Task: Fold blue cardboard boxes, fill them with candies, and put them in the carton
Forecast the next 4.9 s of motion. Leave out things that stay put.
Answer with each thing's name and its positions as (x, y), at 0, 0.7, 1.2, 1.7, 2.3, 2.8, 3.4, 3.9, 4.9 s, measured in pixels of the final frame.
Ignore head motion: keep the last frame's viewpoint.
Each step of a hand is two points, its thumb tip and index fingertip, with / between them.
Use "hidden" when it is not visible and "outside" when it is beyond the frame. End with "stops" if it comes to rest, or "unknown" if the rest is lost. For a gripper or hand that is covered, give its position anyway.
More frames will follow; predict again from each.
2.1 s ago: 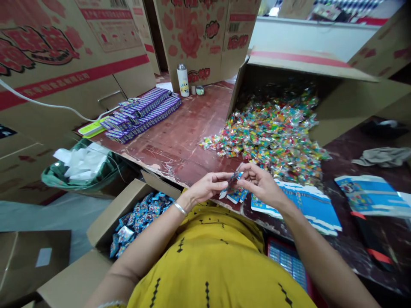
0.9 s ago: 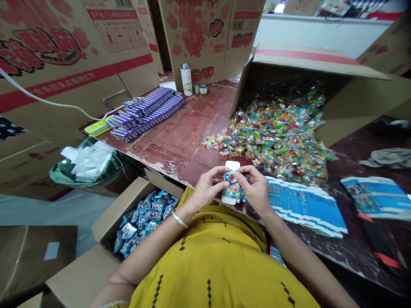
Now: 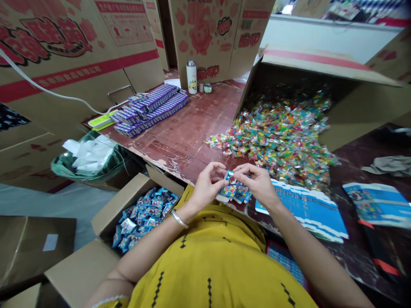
small blue candy box: (229, 187) (228, 191) (218, 170) (234, 173) (233, 179) (230, 178) (225, 178) (146, 186) hidden
wrapped candy: hidden hidden (258, 160) (243, 158) hidden hidden hidden hidden hidden
left hand: (231, 183)/(226, 170) (228, 184)/(228, 175) (221, 177)/(219, 165) (232, 181)/(232, 173) (235, 183)/(233, 170) (231, 182)/(227, 165) (228, 179)/(223, 166) (146, 190)/(152, 181) (242, 198)/(237, 183)
right hand: (235, 175)/(237, 177) (232, 183)/(231, 176) (258, 165)/(259, 163) (247, 156)/(246, 159) (236, 171)/(234, 172) (232, 170)/(235, 167) (224, 195)/(225, 163) (234, 184)/(234, 163) (247, 177)/(254, 177)

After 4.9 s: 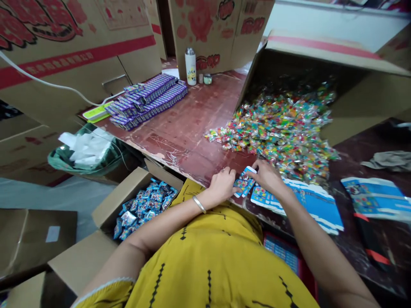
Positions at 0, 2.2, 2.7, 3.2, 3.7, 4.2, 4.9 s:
small blue candy box: (245, 182) hidden hidden (218, 197) (227, 183) (215, 160) (230, 118)
heap of colorful wrapped candies: (281, 133) (281, 133) (281, 133) (281, 133) (281, 133) (281, 133) (282, 123)

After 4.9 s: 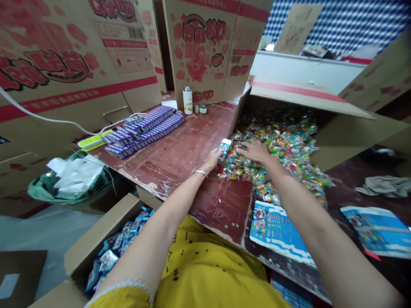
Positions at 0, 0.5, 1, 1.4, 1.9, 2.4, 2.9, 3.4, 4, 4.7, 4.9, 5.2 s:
small blue candy box: (223, 149) (219, 166) (202, 177) (208, 211) (229, 216) (225, 211) (227, 228) (223, 229) (209, 241) hidden hidden hidden
wrapped candy: hidden hidden hidden (245, 189) (236, 199) hidden hidden hidden hidden hidden hidden hidden
heap of colorful wrapped candies: (273, 154) (272, 164) stops
left hand: (224, 152)/(223, 154) (218, 172)/(219, 172) (206, 190)/(206, 179) (206, 213)/(207, 206) (228, 221)/(225, 215) (225, 218)/(222, 210) (227, 227)/(224, 215) (223, 227)/(222, 210) (208, 234)/(215, 224) (208, 221)/(207, 220) (259, 243)/(254, 228) (260, 242)/(255, 224)
right hand: (237, 151)/(241, 144) (236, 172)/(236, 162) (242, 188)/(241, 185) (250, 190)/(247, 188) (242, 201)/(237, 200) (231, 205)/(228, 204) (230, 215)/(231, 217) (227, 216)/(230, 213) (231, 234)/(227, 216) (281, 214)/(279, 213) (273, 212)/(271, 209) (266, 208)/(266, 205)

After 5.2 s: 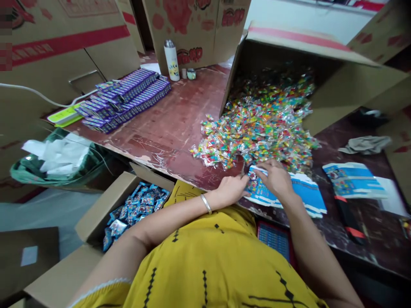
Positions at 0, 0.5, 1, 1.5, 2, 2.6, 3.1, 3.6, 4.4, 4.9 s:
small blue candy box: (256, 183) (255, 181) (242, 175) (226, 193) (221, 189) (221, 175) (217, 185) (216, 184) (208, 167) (224, 174)
wrapped candy: hidden hidden hidden hidden hidden hidden hidden hidden (245, 151) (232, 155)
left hand: (250, 196)/(246, 182) (250, 197)/(246, 183) (252, 186)/(249, 165) (232, 198)/(239, 183) (225, 191)/(229, 190) (220, 177)/(217, 160) (217, 180)/(210, 167) (217, 181)/(217, 163) (210, 176)/(207, 164) (224, 184)/(223, 171)
right hand: (257, 168)/(257, 167) (262, 166)/(262, 167) (254, 166)/(247, 164) (235, 188)/(236, 188) (231, 190)/(229, 188) (226, 170)/(227, 159) (221, 170)/(225, 168) (220, 166)/(224, 171) (246, 157)/(250, 152) (235, 157)/(237, 158)

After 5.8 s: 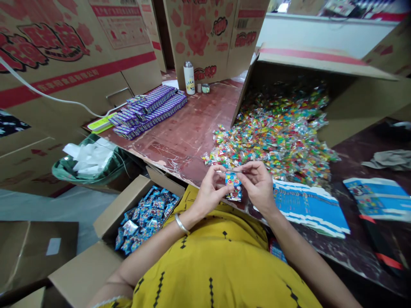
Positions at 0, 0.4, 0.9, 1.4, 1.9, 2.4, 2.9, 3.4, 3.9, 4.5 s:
small blue candy box: hidden hidden hidden hidden (266, 194) (266, 194) (267, 181) (242, 182) (236, 177) (235, 190)
left hand: (236, 188)/(228, 174) (234, 189)/(227, 171) (228, 184)/(224, 170) (156, 196)/(166, 184) (248, 211)/(254, 207) (265, 228)/(273, 217) (269, 203)/(264, 180) (252, 191)/(255, 176) (239, 177)/(239, 176) (237, 189)/(236, 177)
right hand: (239, 175)/(241, 172) (235, 174)/(238, 174) (225, 199)/(228, 169) (239, 191)/(243, 165) (291, 185)/(288, 184) (274, 179)/(273, 177) (275, 173)/(279, 179) (254, 185)/(249, 174) (243, 180)/(247, 179) (244, 178)/(241, 179)

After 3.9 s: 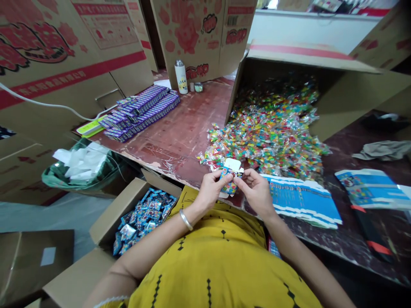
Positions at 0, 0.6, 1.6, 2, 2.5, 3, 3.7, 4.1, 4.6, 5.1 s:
small blue candy box: (230, 175) (230, 189) (224, 190) (212, 179) (204, 169) (224, 176) (224, 183) (225, 187) (226, 185) (212, 185)
wrapped candy: hidden hidden hidden (241, 168) (234, 166) (228, 163) hidden hidden hidden hidden
left hand: (232, 176)/(233, 175) (231, 188)/(230, 175) (224, 187)/(225, 172) (205, 176)/(197, 172) (203, 178)/(202, 173) (223, 189)/(221, 179) (225, 188)/(222, 175) (226, 187)/(217, 173) (225, 188)/(222, 167) (212, 187)/(211, 173)
right hand: (237, 178)/(241, 177) (237, 176)/(234, 177) (227, 177)/(228, 178) (244, 171)/(243, 167) (238, 169)/(238, 170) (235, 163)/(233, 161) (229, 176)/(227, 176) (228, 173)/(232, 170) (226, 171)/(230, 173) (215, 203)/(215, 168)

